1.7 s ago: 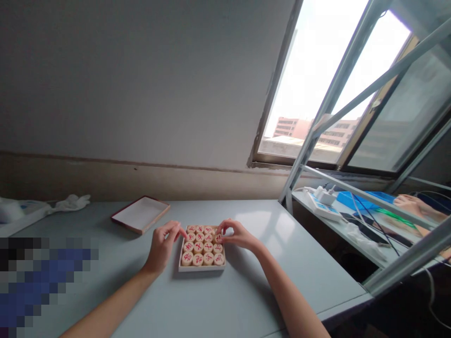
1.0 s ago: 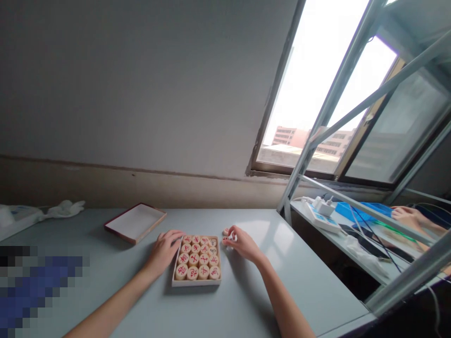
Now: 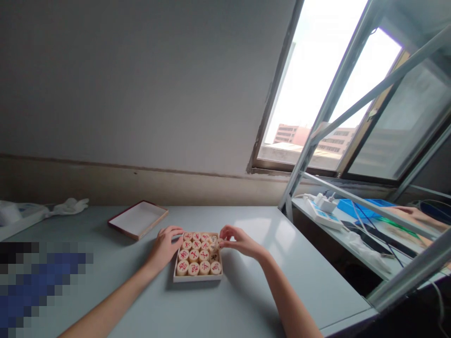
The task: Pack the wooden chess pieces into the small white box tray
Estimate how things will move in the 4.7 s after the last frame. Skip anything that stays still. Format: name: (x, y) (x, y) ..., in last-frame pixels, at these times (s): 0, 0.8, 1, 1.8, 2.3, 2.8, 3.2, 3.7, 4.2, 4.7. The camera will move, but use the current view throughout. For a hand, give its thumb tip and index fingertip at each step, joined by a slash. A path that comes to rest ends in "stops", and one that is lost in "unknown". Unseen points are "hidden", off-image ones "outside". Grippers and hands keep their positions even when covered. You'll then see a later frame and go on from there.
round wooden chess piece, red character: (216, 268) (216, 268) (216, 268) (238, 246) (242, 239) (242, 239) (242, 239) hidden hidden hidden
round wooden chess piece, red character: hidden hidden hidden hidden hidden hidden (210, 249) (224, 237) hidden hidden
right hand: (220, 246)/(222, 242) (233, 227)/(228, 220) (220, 243)/(216, 239) (231, 238)/(231, 232) (210, 245)/(205, 239) (236, 231)/(233, 228) (206, 253)/(197, 247) (222, 239)/(225, 232) (217, 247)/(212, 241) (220, 245)/(216, 238)

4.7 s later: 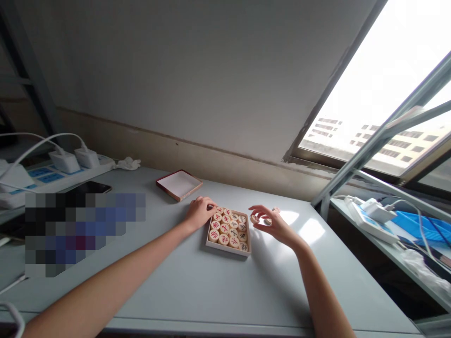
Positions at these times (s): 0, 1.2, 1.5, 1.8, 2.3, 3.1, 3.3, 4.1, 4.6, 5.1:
round wooden chess piece, red character: (234, 242) (243, 230) (262, 225) hidden hidden hidden hidden hidden hidden hidden
round wooden chess piece, red character: hidden hidden hidden hidden hidden hidden hidden (223, 230) (254, 221) hidden
right hand: (254, 223)/(249, 216) (244, 234)/(239, 230) (264, 223)/(262, 225) (256, 217)/(248, 213) (238, 212)/(236, 205) (230, 225)/(221, 219) (236, 219)/(231, 212) (235, 230)/(224, 223) (252, 222)/(248, 220) (228, 247)/(221, 239)

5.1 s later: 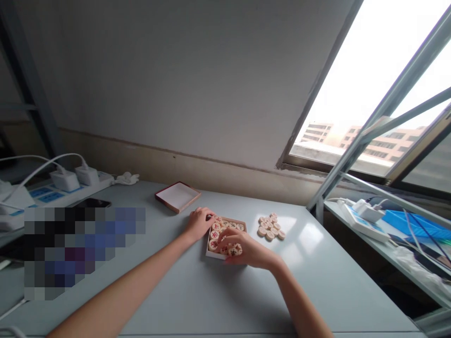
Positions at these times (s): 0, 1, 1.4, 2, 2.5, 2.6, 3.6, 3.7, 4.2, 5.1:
round wooden chess piece, red character: hidden hidden hidden (218, 231) (222, 226) (238, 216) hidden hidden hidden hidden
round wooden chess piece, red character: hidden (217, 241) (217, 241) (217, 241) (217, 241) (217, 241) (245, 221) (257, 224) (269, 236) hidden
right hand: (226, 258)/(219, 250) (257, 228)/(248, 218) (274, 223)/(273, 214) (259, 220)/(254, 212) (225, 228)/(222, 222) (237, 220)/(235, 215) (248, 226)/(244, 221) (259, 227)/(255, 223) (271, 231)/(267, 232) (267, 222)/(263, 222)

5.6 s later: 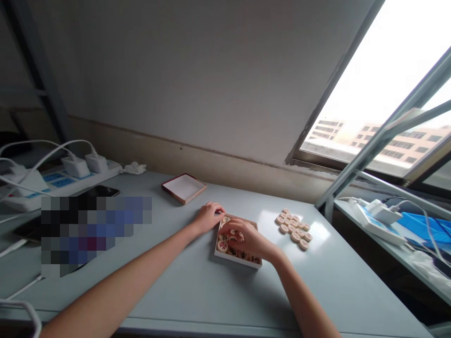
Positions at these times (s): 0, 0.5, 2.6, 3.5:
right hand: (232, 239)/(221, 234) (230, 240)/(225, 231) (279, 224)/(285, 209) (274, 212)/(279, 204)

